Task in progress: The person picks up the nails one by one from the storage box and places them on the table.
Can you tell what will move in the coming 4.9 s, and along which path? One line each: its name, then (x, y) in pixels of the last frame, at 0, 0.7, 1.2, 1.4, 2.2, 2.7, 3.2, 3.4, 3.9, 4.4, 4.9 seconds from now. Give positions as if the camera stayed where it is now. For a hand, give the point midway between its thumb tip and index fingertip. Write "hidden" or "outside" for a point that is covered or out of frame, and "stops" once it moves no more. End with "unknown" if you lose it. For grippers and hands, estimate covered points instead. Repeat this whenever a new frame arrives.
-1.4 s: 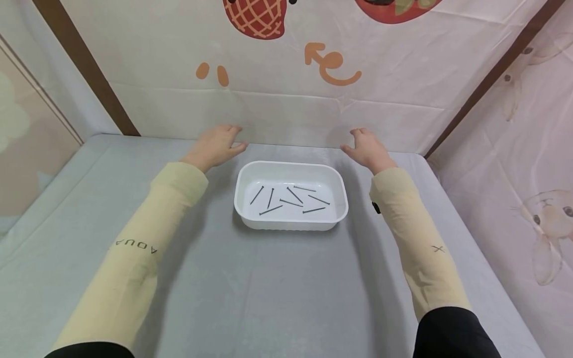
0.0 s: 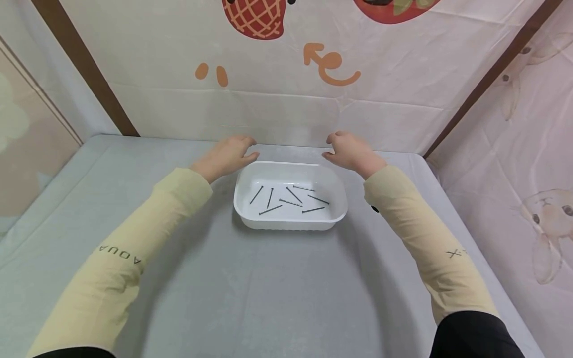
left hand: (244, 149) (247, 154) (248, 157) (247, 158) (243, 163) (240, 167) (237, 169) (236, 171) stops
right hand: (315, 151) (302, 156) (292, 160) (289, 162) (274, 168) (264, 171) (257, 175) (254, 177) (250, 183) (248, 186) (247, 190)

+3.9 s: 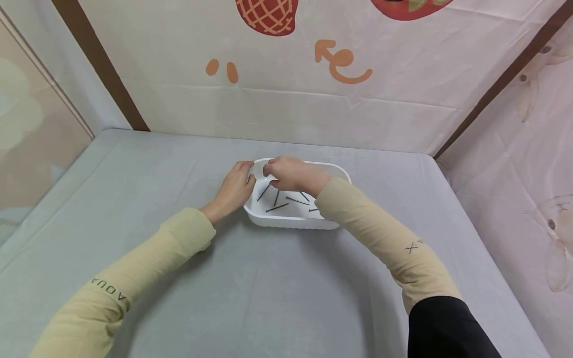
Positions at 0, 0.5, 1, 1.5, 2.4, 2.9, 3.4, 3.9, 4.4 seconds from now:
right hand: (258, 179) (256, 182) (255, 186) stops

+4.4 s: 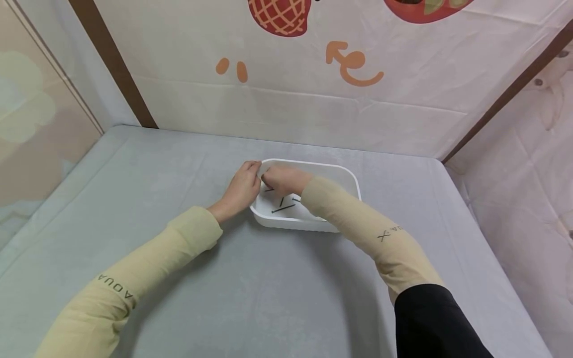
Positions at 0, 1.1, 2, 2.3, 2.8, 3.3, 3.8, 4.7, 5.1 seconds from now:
long dark metal nail: (275, 189) (280, 181) (290, 178) (294, 178) (299, 177) (307, 175) (313, 173) (325, 171) (333, 167)
right hand: (264, 190) (271, 181) (280, 178) (285, 177) (291, 176) (298, 174) (303, 173) (315, 172) (321, 169)

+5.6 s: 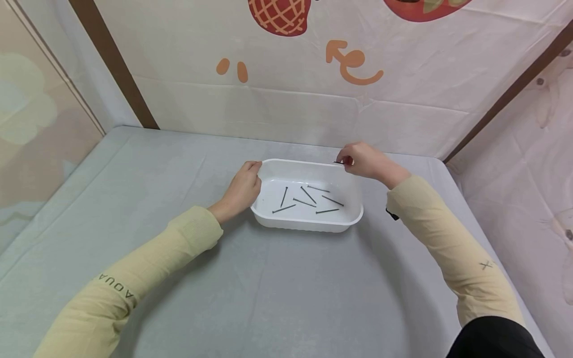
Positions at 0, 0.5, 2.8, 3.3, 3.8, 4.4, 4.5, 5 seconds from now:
long dark metal nail: (344, 163) (349, 164) (374, 184) (374, 188) (375, 193) stops
right hand: (330, 165) (337, 165) (360, 181) (361, 186) (362, 191) (360, 188) (361, 187) (361, 182)

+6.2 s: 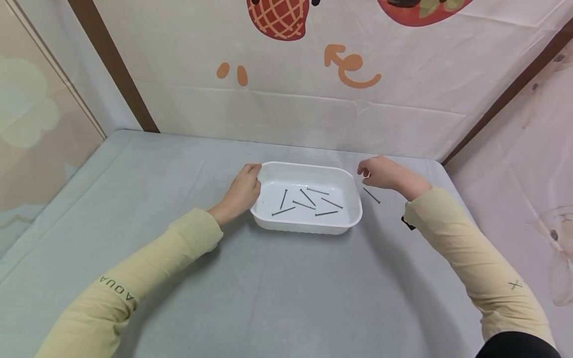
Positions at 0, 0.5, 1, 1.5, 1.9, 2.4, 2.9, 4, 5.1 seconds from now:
right hand: (351, 178) (341, 173) (329, 172) (314, 171) (301, 171) (286, 174) (276, 180) (271, 194) (272, 200)

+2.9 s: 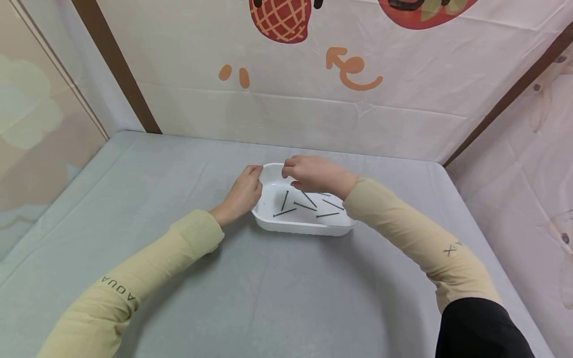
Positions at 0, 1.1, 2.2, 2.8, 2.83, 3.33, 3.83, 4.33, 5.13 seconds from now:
long dark metal nail: (285, 201) (285, 201) (285, 201) (284, 201) (284, 201) (283, 200) (283, 201) (285, 195) (289, 187)
right hand: (278, 182) (273, 197) (275, 202) (273, 203) (273, 204) (271, 204) (269, 204) (274, 196) (280, 186)

